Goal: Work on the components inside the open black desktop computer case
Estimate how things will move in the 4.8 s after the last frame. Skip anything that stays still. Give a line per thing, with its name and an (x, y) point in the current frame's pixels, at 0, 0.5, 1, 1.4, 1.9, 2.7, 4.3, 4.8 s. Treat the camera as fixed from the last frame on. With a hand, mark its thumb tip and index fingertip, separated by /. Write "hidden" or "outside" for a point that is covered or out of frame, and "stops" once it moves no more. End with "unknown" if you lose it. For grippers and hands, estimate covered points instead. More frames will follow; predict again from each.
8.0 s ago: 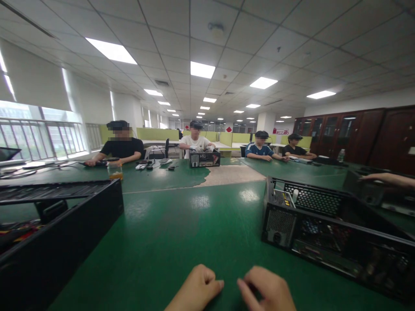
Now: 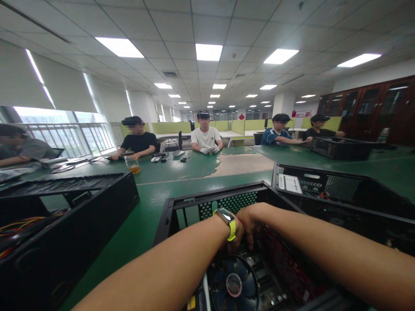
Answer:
black computer case with red card: (250, 255) (250, 255) (250, 255) (231, 296) (202, 239) (213, 154) stops
black computer case with teal fan: (340, 200) (340, 200) (340, 200) (340, 200) (340, 200) (336, 217) (259, 297) (259, 297)
right hand: (257, 257)/(245, 247) (256, 259)/(244, 246) (251, 234)/(246, 225) outside/(254, 300) unknown

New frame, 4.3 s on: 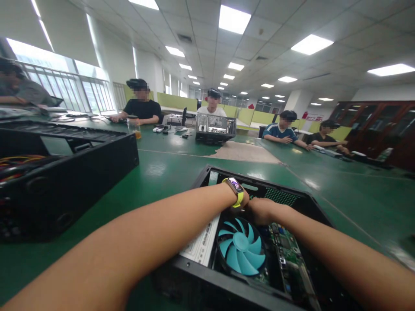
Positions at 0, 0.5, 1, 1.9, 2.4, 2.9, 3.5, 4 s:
left hand: (236, 215)/(237, 212) (233, 216)/(236, 213) (210, 221)/(209, 216) (234, 227)/(239, 233) unknown
right hand: (252, 222)/(248, 217) (254, 219)/(249, 217) (242, 220)/(237, 216) unknown

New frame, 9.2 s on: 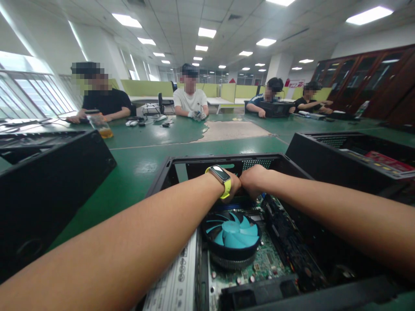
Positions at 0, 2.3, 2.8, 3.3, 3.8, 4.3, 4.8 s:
black computer case with teal fan: (243, 238) (196, 120) (185, 111) stops
black computer case with red card: (357, 168) (357, 168) (360, 171) (364, 174) (245, 271) (239, 227) (241, 206)
left hand: (224, 203)/(226, 199) (205, 164)/(205, 152) (179, 193)/(177, 181) (151, 186)/(155, 174) (266, 140)/(263, 134) (239, 158)/(229, 149) (233, 154)/(229, 150)
right hand: (260, 202)/(249, 192) (220, 151)/(221, 141) unknown

